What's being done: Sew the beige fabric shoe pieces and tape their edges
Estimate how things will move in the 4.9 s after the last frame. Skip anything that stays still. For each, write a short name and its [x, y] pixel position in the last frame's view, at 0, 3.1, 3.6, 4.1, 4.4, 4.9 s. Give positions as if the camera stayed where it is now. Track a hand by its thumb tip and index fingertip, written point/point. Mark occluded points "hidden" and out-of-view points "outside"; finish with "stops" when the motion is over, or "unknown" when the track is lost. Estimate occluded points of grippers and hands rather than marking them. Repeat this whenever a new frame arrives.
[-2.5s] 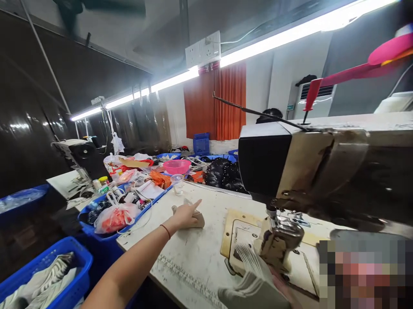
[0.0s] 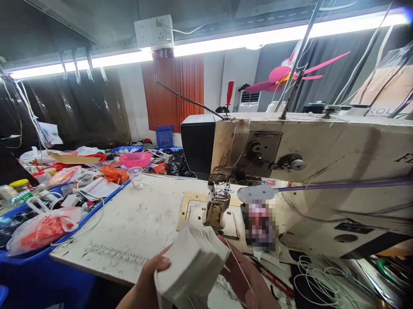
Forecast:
bundle of beige shoe pieces: hidden outside outside [104, 288] [158, 274] [186, 266]
left hand: [170, 264]/[185, 257] outside/[52, 303] outside outside/[114, 263] [137, 283]/[157, 259] [183, 282]/[196, 259]

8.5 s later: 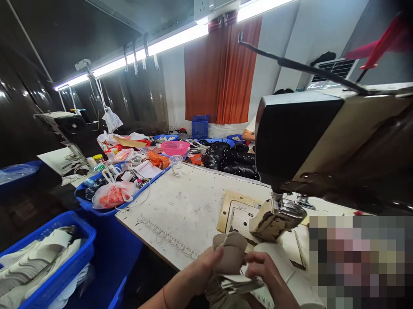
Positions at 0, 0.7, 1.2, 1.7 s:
bundle of beige shoe pieces: [230, 257] [209, 229] [196, 224] [191, 231]
stack of beige shoe pieces: hidden [242, 256] [264, 268] [265, 292]
left hand: [224, 247]/[242, 251] [214, 241]/[213, 228] [194, 225]/[192, 208] outside/[248, 258]
right hand: [245, 282]/[247, 278] [256, 253]/[256, 241] [278, 265]/[277, 260] [294, 289]/[286, 275]

